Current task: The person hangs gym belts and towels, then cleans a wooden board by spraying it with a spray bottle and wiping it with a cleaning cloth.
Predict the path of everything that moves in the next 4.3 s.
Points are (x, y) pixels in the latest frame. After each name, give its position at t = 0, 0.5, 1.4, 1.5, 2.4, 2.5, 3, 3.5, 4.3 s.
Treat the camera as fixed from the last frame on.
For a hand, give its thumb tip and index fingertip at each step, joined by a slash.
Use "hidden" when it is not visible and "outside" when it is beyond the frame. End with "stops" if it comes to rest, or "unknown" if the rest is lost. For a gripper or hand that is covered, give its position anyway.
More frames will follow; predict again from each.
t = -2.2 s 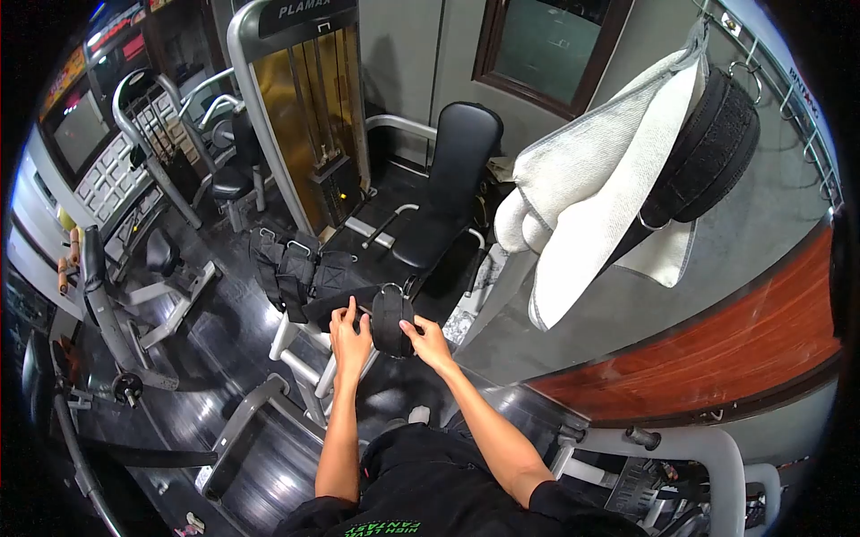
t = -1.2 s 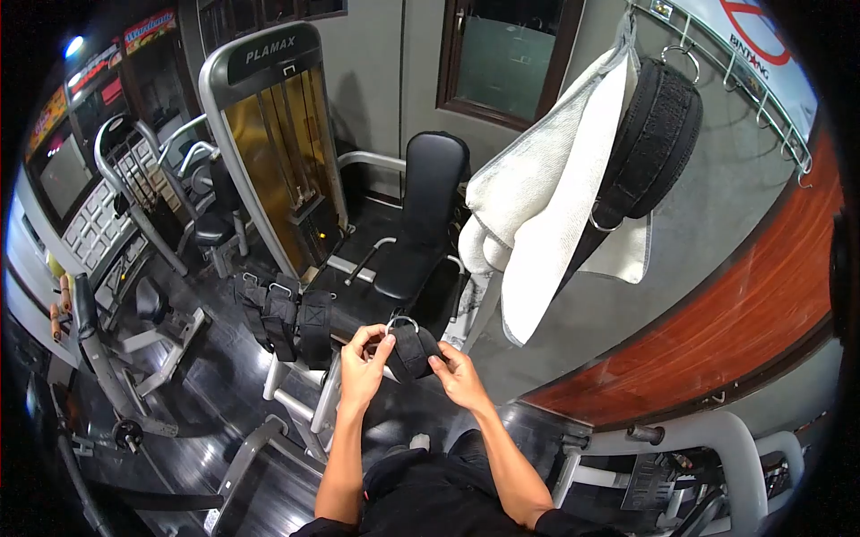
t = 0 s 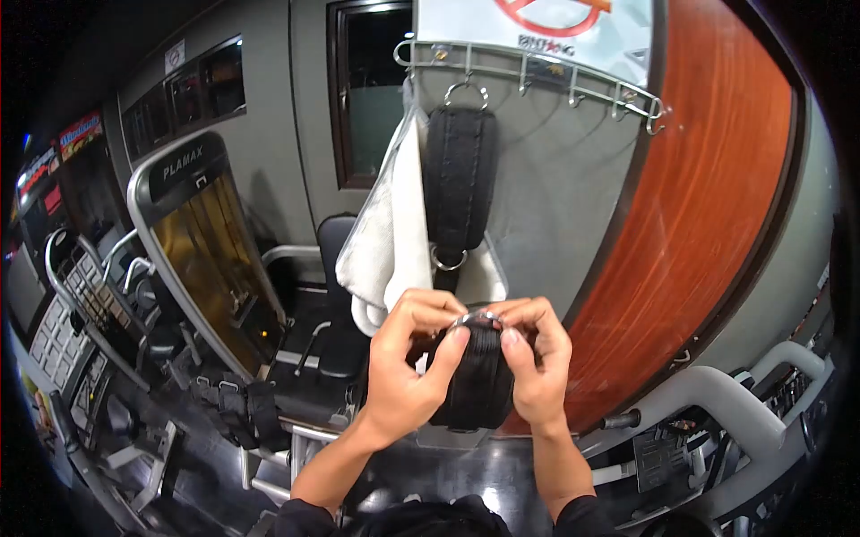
black padded ankle cuff with D-rings: (476, 379) (516, 249) (513, 184) (512, 184) (519, 176) stops
black lifting-hook wrist strap: (265, 413) (265, 413) (265, 413) (265, 413) (265, 413) (265, 413) (262, 403) (285, 413) (289, 417)
left hand: (459, 332)/(451, 325) (524, 160)/(517, 163) (513, 99)/(508, 88) (510, 103)/(508, 91) (326, 456)/(327, 451) (317, 455)/(317, 450) (263, 425)/(251, 412) (253, 419)/(244, 404) (260, 410)/(263, 401)
right hand: (505, 331)/(501, 323) (558, 167)/(544, 167) (542, 112)/(538, 114) (542, 119)/(537, 115) (350, 443)/(339, 440) (332, 443)/(320, 432) (261, 416)/(268, 377) (275, 408)/(274, 376) (288, 410)/(266, 376)

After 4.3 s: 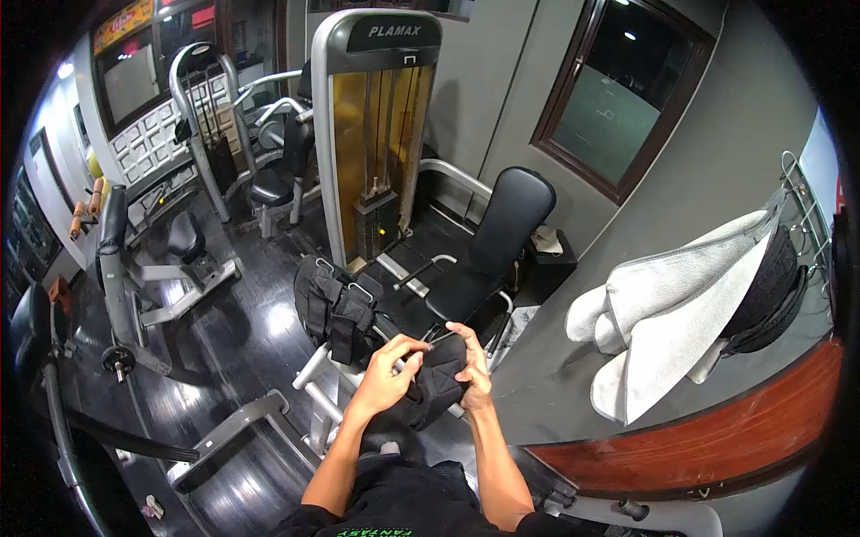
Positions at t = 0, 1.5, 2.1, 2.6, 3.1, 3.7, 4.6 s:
black lifting-hook wrist strap: (439, 376) (468, 385) (579, 444) (684, 458) (759, 411) (783, 359) (784, 331)
left hand: (420, 359)/(426, 349) (452, 360)/(450, 363) (572, 430)/(576, 425) (695, 440)/(690, 440) (778, 390)/(773, 389) (802, 339)/(794, 331) (807, 308)/(794, 299)
right hand: (462, 380)/(450, 326) (469, 378)/(469, 360) (590, 430)/(594, 418) (696, 453)/(702, 443) (781, 404)/(779, 392) (806, 348)/(804, 334) (810, 323)/(812, 312)

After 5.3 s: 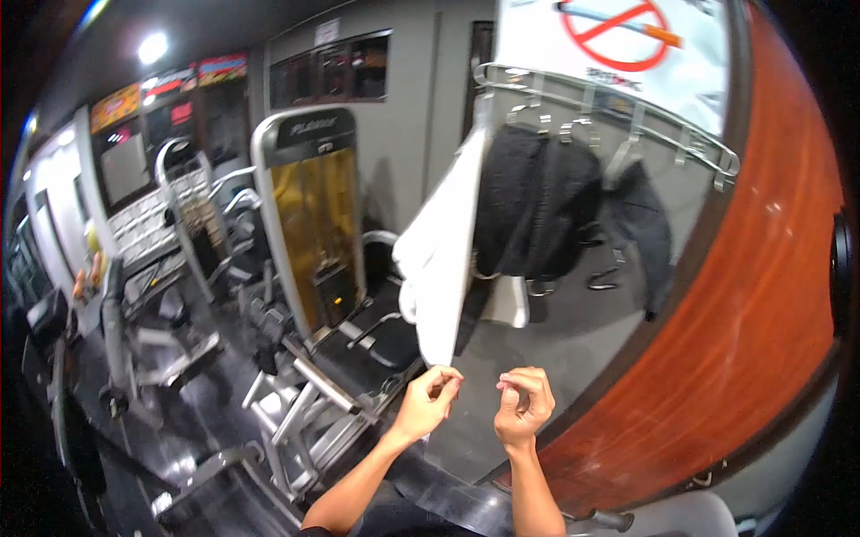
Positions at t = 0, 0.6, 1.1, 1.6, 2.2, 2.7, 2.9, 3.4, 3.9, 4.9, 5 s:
black lifting-hook wrist strap: (269, 342) (269, 342) (274, 332) (278, 339) (269, 345) (277, 364) (309, 382) (412, 419) (548, 393) (654, 278) (654, 262)
left hand: (458, 381)/(461, 381) (298, 379)/(301, 379) (271, 341)/(257, 328) (275, 340)/(268, 337) (262, 341)/(267, 339) (273, 359)/(270, 364) (304, 370)/(299, 374) (410, 419)/(404, 412) (569, 365)/(565, 358) (687, 226)/(673, 220) (688, 209)/(671, 205)
right hand: (503, 383)/(501, 381) (320, 381)/(316, 370) (277, 340)/(296, 329) (278, 346)/(291, 338) (275, 350)/(283, 343) (282, 341)/(282, 334) (321, 359)/(322, 353) (435, 398)/(433, 398) (581, 377)/(587, 369) (709, 243)/(713, 237) (707, 229)/(710, 220)

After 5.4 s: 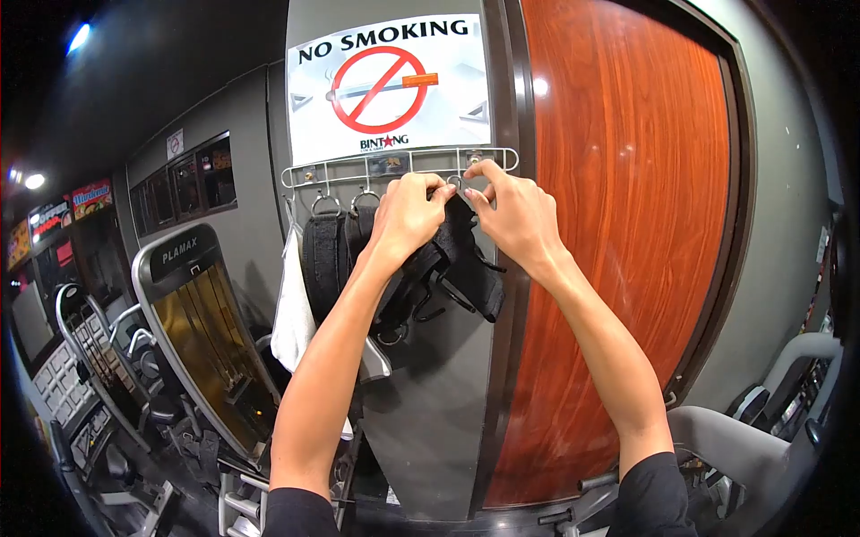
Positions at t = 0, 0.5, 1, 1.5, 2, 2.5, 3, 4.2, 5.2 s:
black lifting-hook wrist strap: (450, 248) (462, 235) (464, 256) (406, 267) stops
wide black strap with metal loop: (208, 454) (208, 454) (208, 454) (208, 454) (208, 454) (207, 453) (222, 456) (213, 444) (322, 466)
left hand: (449, 189)/(442, 192) (453, 178)/(449, 183) (453, 207)/(445, 205) (337, 413)/(338, 407) (256, 496)/(259, 492) (218, 475)/(209, 467) (216, 467)/(210, 460) (211, 449)/(209, 441) (325, 452)/(321, 444)
right hand: (474, 193)/(479, 180) (476, 182)/(479, 173) (479, 219)/(480, 207) (391, 437)/(376, 433) (277, 478)/(269, 471) (216, 451)/(227, 428) (228, 443)/(229, 438) (207, 415)/(204, 423) (325, 446)/(325, 449)

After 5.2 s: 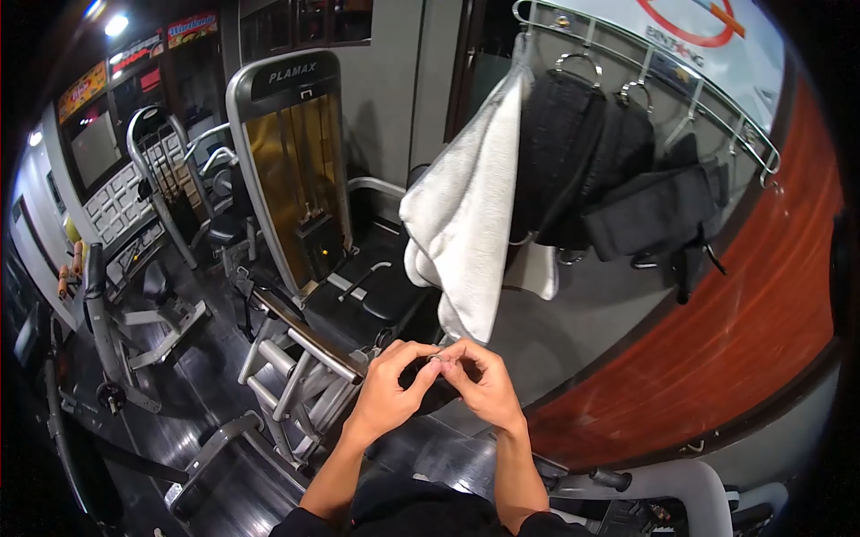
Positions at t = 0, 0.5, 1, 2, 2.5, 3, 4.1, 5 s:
wide black strap with metal loop: (427, 387) (492, 406) (573, 403) (684, 231) (678, 235) (709, 250) (721, 288) (721, 288)
left hand: (438, 369)/(434, 356) (503, 393)/(494, 382) (631, 375)/(630, 360) (751, 190)/(729, 190) (751, 200)/(731, 184) (744, 252)/(749, 212) (260, 395)/(266, 388) (243, 304)/(234, 295)
right hand: (441, 363)/(437, 364) (522, 388)/(516, 376) (645, 390)/(645, 378) (764, 214)/(756, 209) (752, 218)/(746, 213) (760, 252)/(764, 231) (289, 364)/(284, 355) (251, 293)/(259, 275)

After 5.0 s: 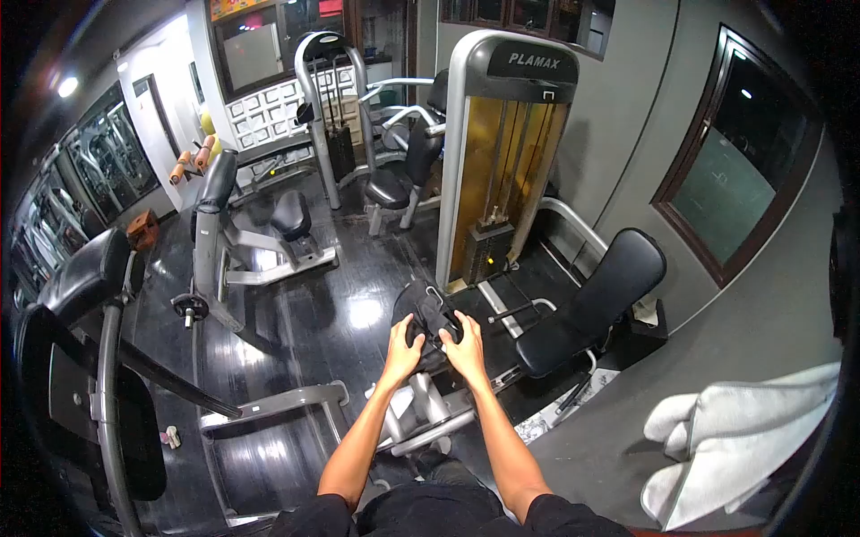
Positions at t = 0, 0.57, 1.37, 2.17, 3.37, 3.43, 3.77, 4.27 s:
black lifting-hook wrist strap: (434, 320) (439, 330) (543, 491) hidden hidden hidden hidden hidden
left hand: (423, 337)/(413, 318) (435, 333)/(432, 327) (517, 456)/(519, 439) outside unknown
right hand: (442, 333)/(458, 313) (444, 342)/(455, 329) (553, 440)/(554, 432) outside unknown

